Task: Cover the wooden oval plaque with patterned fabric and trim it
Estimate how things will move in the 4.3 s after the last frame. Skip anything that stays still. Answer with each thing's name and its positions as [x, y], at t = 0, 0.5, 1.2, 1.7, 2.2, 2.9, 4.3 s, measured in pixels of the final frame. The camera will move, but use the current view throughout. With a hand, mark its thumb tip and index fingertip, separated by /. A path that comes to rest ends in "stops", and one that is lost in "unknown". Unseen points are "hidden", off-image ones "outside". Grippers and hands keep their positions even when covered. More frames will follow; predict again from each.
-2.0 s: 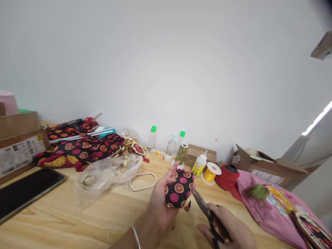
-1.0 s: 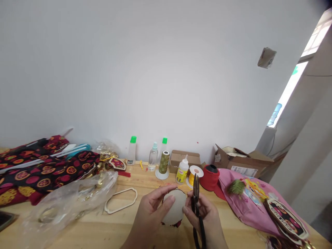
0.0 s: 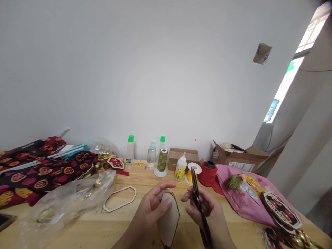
fabric-covered wooden oval plaque: [168, 220] [172, 220] [172, 216] [172, 212] [167, 229] [159, 207] [161, 212]
black scissors: [199, 204] [196, 214] [197, 212] [199, 208] [198, 210] [193, 211] [192, 213]
left hand: [172, 197]/[173, 186] [177, 207]/[179, 192] [178, 208]/[179, 190] [177, 199]/[177, 192] [182, 212]/[181, 209] [165, 185]/[162, 182] [169, 191]/[167, 188]
right hand: [184, 205]/[188, 190] [183, 209]/[182, 197] [178, 217]/[185, 196] [181, 208]/[189, 193] [181, 217]/[186, 195] [182, 219]/[182, 205] [184, 210]/[185, 201]

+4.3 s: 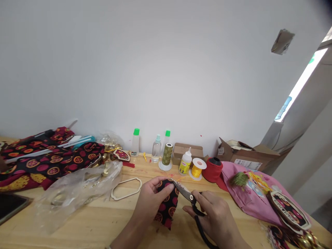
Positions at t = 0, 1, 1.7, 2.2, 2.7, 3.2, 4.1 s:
fabric-covered wooden oval plaque: [167, 203] [168, 202] [167, 203] [166, 204] [168, 203] [150, 211] [160, 204]
black scissors: [197, 207] [201, 207] [199, 205] [198, 206] [208, 201] [201, 200] [206, 195]
left hand: [175, 184]/[172, 182] [175, 185]/[172, 181] [175, 185]/[173, 183] [175, 186]/[174, 184] [175, 185]/[173, 182] [166, 184]/[182, 181] [166, 176]/[172, 187]
right hand: [190, 204]/[190, 195] [189, 209]/[188, 194] [193, 202]/[193, 198] [194, 203]/[193, 199] [195, 192]/[195, 191] [190, 199]/[189, 190] [202, 183]/[194, 183]

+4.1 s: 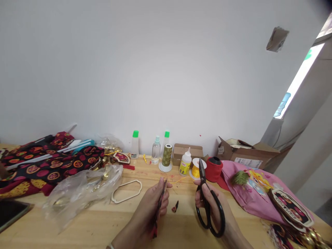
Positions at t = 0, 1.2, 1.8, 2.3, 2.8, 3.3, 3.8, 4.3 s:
fabric-covered wooden oval plaque: [160, 206] [172, 207] [173, 203] [173, 188] [180, 193] [179, 193] [163, 184] [166, 187]
black scissors: [206, 195] [199, 206] [208, 205] [208, 197] [205, 201] [202, 201] [199, 201] [192, 206]
left hand: [166, 177]/[172, 188] [177, 186]/[174, 185] [176, 186]/[173, 184] [177, 190]/[176, 189] [177, 200]/[187, 204] [186, 197]/[182, 182] [171, 184]/[170, 173] [175, 187]/[172, 179]
right hand: [202, 183]/[194, 183] [193, 203]/[192, 196] [194, 196]/[194, 195] [197, 190]/[192, 188] [197, 191]/[190, 189] [189, 203]/[189, 190] [198, 206]/[185, 191] [181, 216]/[182, 210]

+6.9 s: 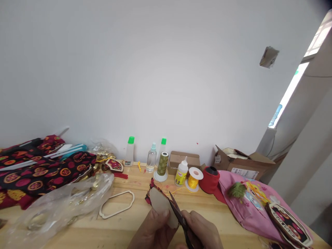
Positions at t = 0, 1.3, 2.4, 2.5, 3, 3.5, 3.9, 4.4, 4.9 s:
fabric-covered wooden oval plaque: [162, 205] [156, 199] [158, 202] [158, 203] [158, 201] [155, 199] [158, 201] [162, 207] [163, 209]
black scissors: [185, 225] [188, 223] [190, 227] [191, 226] [191, 225] [193, 224] [192, 227] [192, 229] [192, 231]
left hand: [169, 209]/[170, 197] [168, 203]/[169, 193] [170, 208]/[171, 199] [170, 209]/[172, 199] [168, 206]/[167, 195] [164, 200]/[165, 195] [168, 204]/[168, 197] [172, 211]/[174, 205] [173, 213]/[174, 204]
right hand: outside/[175, 222] outside/[180, 227] [178, 238]/[189, 235] [179, 238]/[189, 232] [184, 248]/[181, 226] [183, 248]/[184, 222] [178, 244]/[186, 234] [178, 241]/[189, 236] [179, 241]/[192, 241]

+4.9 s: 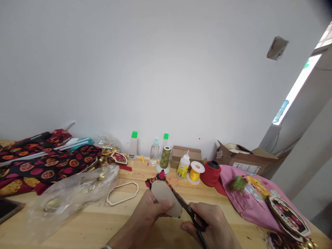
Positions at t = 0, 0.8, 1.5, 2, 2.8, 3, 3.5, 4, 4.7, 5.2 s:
fabric-covered wooden oval plaque: [165, 197] [161, 191] [163, 194] [164, 195] [163, 195] [166, 198] [169, 202] stops
left hand: [175, 201]/[177, 193] [168, 188]/[168, 184] [171, 193]/[171, 190] [172, 193]/[172, 193] [169, 189]/[170, 188] [172, 192]/[174, 189] [176, 196]/[180, 193] [177, 196]/[177, 197] stops
right hand: [181, 226]/[193, 226] [187, 240]/[185, 214] [180, 228]/[191, 223] [180, 226]/[190, 225] [181, 224]/[183, 217] [179, 225]/[182, 218] [179, 225]/[183, 224] [180, 226]/[183, 228] [181, 223]/[180, 225] [181, 220]/[188, 231]

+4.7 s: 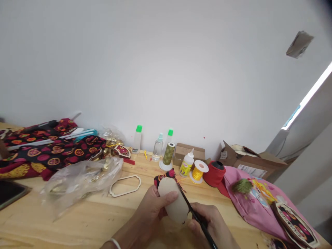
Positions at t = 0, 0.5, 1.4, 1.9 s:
right hand: [185, 221]/[182, 223] [184, 218]/[190, 230] [181, 227]/[179, 215] [182, 218]/[189, 226]

